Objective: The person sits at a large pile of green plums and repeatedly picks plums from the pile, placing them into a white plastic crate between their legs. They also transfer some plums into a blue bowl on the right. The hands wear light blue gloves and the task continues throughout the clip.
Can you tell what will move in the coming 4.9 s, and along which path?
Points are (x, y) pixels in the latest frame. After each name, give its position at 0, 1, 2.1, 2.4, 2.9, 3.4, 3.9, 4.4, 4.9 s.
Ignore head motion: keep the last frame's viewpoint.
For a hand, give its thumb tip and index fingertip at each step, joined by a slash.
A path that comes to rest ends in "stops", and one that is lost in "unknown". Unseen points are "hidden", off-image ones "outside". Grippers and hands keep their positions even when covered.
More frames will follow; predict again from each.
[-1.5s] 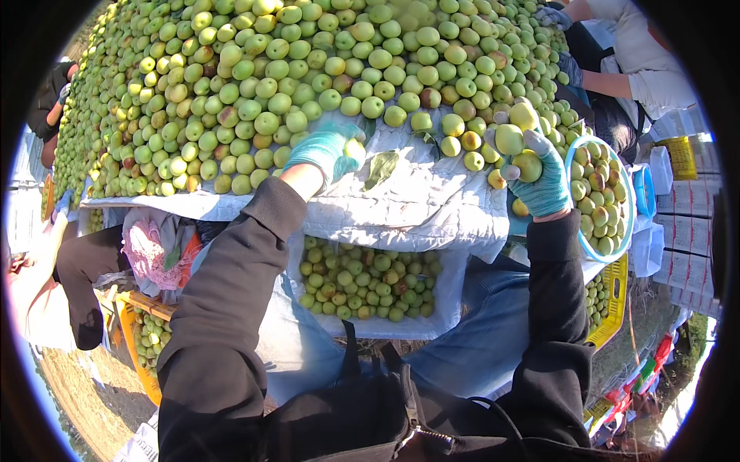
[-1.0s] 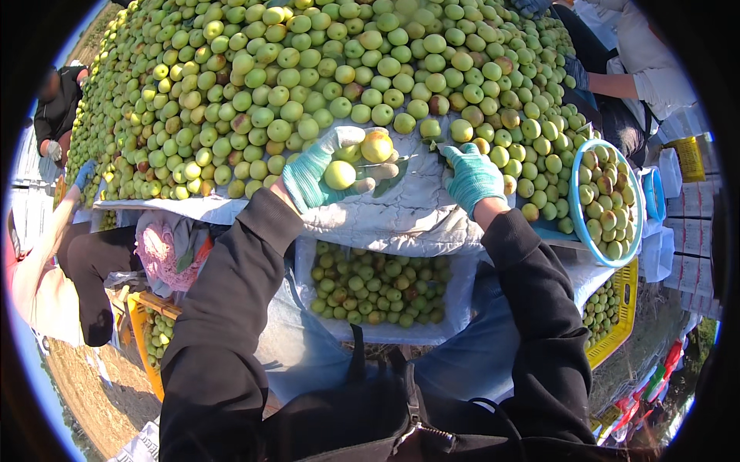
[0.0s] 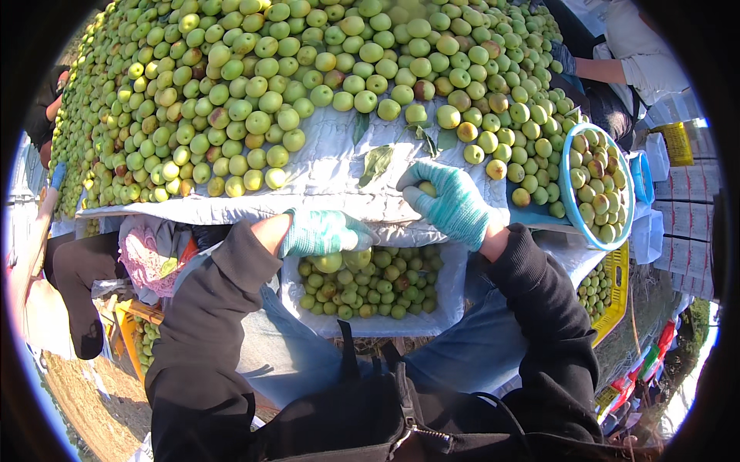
handful of green plums: (427, 189) (629, 204) hidden hidden hidden hidden hidden hidden hidden
handful of yellow blushed plums: hidden hidden (378, 141) (330, 211) (299, 265) hidden hidden hidden hidden
green plum: hidden hidden (519, 182) (526, 185) (421, 275) hidden hidden hidden hidden
left hand: (365, 248)/(375, 240) (372, 122)/(373, 92) (368, 99)/(395, 126) (326, 162)/(361, 206) (307, 259)/(302, 255) (372, 266)/(387, 251) (350, 150)/(338, 117) (313, 66)/(284, 50) (439, 105)/(435, 74)
right hand: (405, 198)/(400, 186) (620, 208)/(635, 198) (513, 205)/(514, 176) (514, 209)/(517, 171) (419, 280)/(401, 244) (380, 293)/(375, 254) (411, 207)/(412, 212) (425, 231)/(423, 239) (420, 226)/(418, 236)

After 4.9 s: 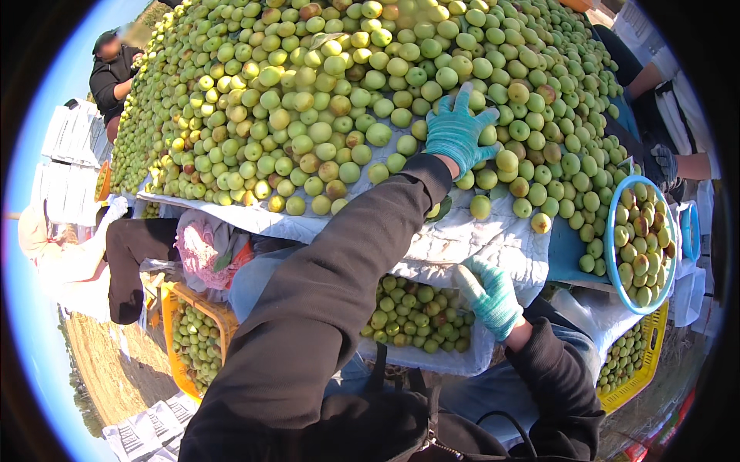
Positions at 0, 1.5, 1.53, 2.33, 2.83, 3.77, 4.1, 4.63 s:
handful of pale green plums: hidden (446, 250) (453, 258) (427, 246) (431, 258) (387, 218) (374, 262) (360, 295)
handful of green plums: hidden hidden hidden hidden hidden (419, 195) (429, 264) (413, 292)
left hand: (494, 150)/(493, 117) (480, 237)/(489, 215) (487, 232)/(496, 220) (441, 216)/(449, 226) (446, 231)/(453, 235) (400, 239)/(399, 210) (381, 281)/(392, 246) (370, 271)/(395, 277)
right hand: (459, 270)/(456, 279) (470, 258)/(480, 214) (480, 259)/(493, 216) (629, 252)/(645, 241) (675, 331)/(669, 329) (420, 212)/(418, 179) (412, 286)/(425, 243) (404, 309)/(403, 276)

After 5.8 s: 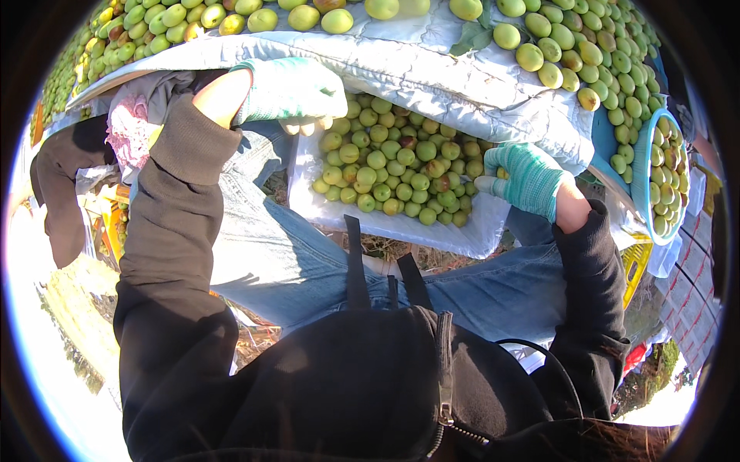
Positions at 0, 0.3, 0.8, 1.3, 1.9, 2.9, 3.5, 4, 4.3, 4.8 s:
yellow-green blemished plum: hidden hidden hidden outside hidden (670, 124) hidden hidden hidden hidden
left hand: (341, 105)/(334, 111) outside (414, 40)/(426, 3) (411, 9)/outside (409, 89)/(413, 60) (378, 22)/outside (379, 32)/(401, 2) (401, 36)/(410, 3) (504, 49)/(496, 22) (487, 66)/(488, 37)
right hand: (481, 185)/(490, 173) (466, 169)/(492, 182) (465, 28)/outside (455, 1)/outside (505, 191)/(507, 166) (661, 110)/(672, 119) (689, 207)/(692, 217) (694, 227)/(696, 225) (572, 87)/(574, 60) (551, 100)/(569, 71)

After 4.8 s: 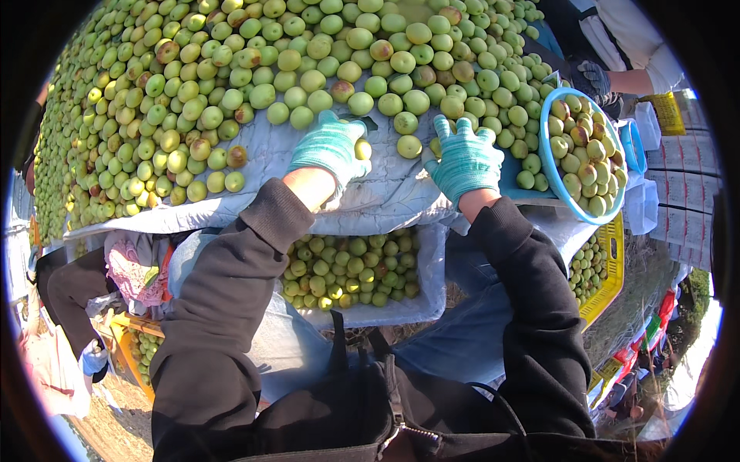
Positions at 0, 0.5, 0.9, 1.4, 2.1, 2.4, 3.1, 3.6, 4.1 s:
handful of yellow-green plums: (361, 149) (319, 127) (383, 144) (382, 170) hidden hidden hidden hidden hidden
handful of green plums: (438, 147) (485, 134) (447, 133) (426, 170) hidden hidden hidden hidden hidden
left hand: (363, 168)/(359, 139) (303, 105)/(335, 109) (376, 107)/(392, 121) (402, 176)/(394, 147) (326, 153)/(324, 125) (366, 148)/(360, 117) (266, 164)/(261, 158) (186, 261)/(175, 254) (291, 50)/(283, 43)
right hand: (434, 162)/(442, 124) (467, 142)/(478, 118) (435, 134)/(437, 118) (418, 168)/(413, 136) (502, 165)/(506, 154) (418, 121)/(416, 97) (382, 146)/(389, 126) (353, 269)/(346, 237) (357, 208)/(353, 188)

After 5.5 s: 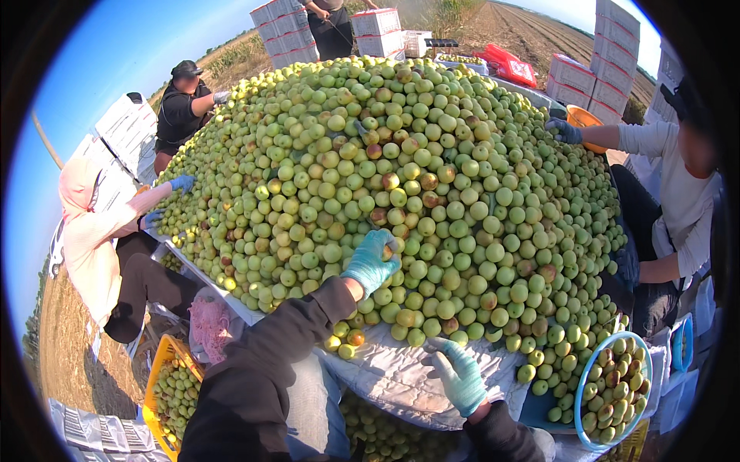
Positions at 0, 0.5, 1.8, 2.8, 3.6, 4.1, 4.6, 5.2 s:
brown-blushed plum: (390, 248) (451, 366) (480, 349) hidden (410, 392) (414, 385) (408, 396) (414, 400)
dark red plum: hidden hidden hidden hidden hidden (484, 229) (484, 243) (482, 266)
left hand: (400, 268)/(397, 250) (402, 200)/(393, 183) (481, 244)/(481, 215) (615, 360)/(620, 346) (549, 198)/(545, 184) (496, 320)/(510, 304) (483, 233)/(484, 219) (497, 295)/(497, 252)
right hand: (437, 357)/(434, 339) (459, 344)/(448, 352) (494, 320)/(483, 308) (397, 366)/(393, 358) (402, 383)/(398, 377) (406, 374)/(403, 370) (408, 375)/(402, 372) (417, 371)/(413, 366)

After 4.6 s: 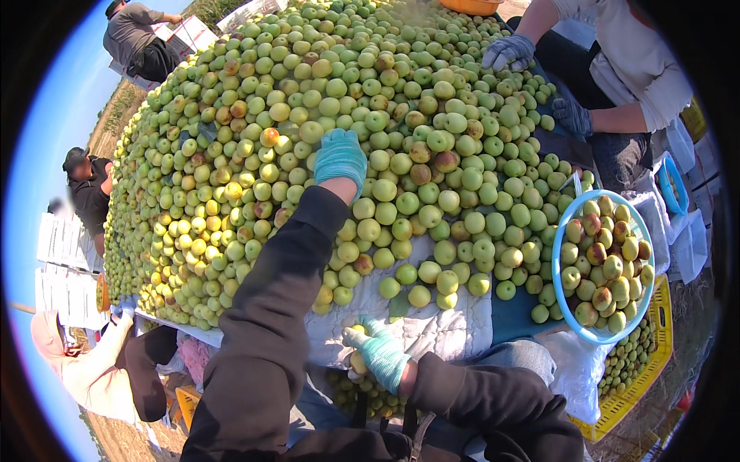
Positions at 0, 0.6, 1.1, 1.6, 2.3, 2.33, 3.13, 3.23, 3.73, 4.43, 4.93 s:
brown-blushed plum: (357, 352) (367, 354) (389, 332) (375, 329) (416, 284) (415, 279) (422, 288) (418, 284) (418, 287) (407, 320) (400, 339)
dark red plum: (347, 165) (340, 194) (177, 413) hidden hidden hidden hidden hidden hidden hidden hidden
handful of yellow blushed plums: hidden hidden hidden hidden hidden hidden (432, 260) (427, 256) (404, 263) (377, 292) (366, 313)
left hand: (364, 149)/(359, 135) (369, 219)/(346, 171) (185, 413)/(171, 407) (323, 198)/(320, 168) (431, 152)/(416, 140) (433, 174)/(418, 161) (324, 133)/(322, 117) (340, 153)/(336, 125) (371, 217)/(354, 196) (247, 116)/(232, 104) (292, 122)/(283, 113)
right hand: (344, 333)/(342, 330) (351, 325)/(351, 319) (374, 308)/(372, 308) (363, 303)/(363, 298) (418, 251)/(403, 244) (429, 242)/(408, 238) (449, 236)/(416, 249) (445, 232)/(411, 247) (424, 231)/(390, 241) (411, 252)/(363, 267) (406, 266)/(350, 283)

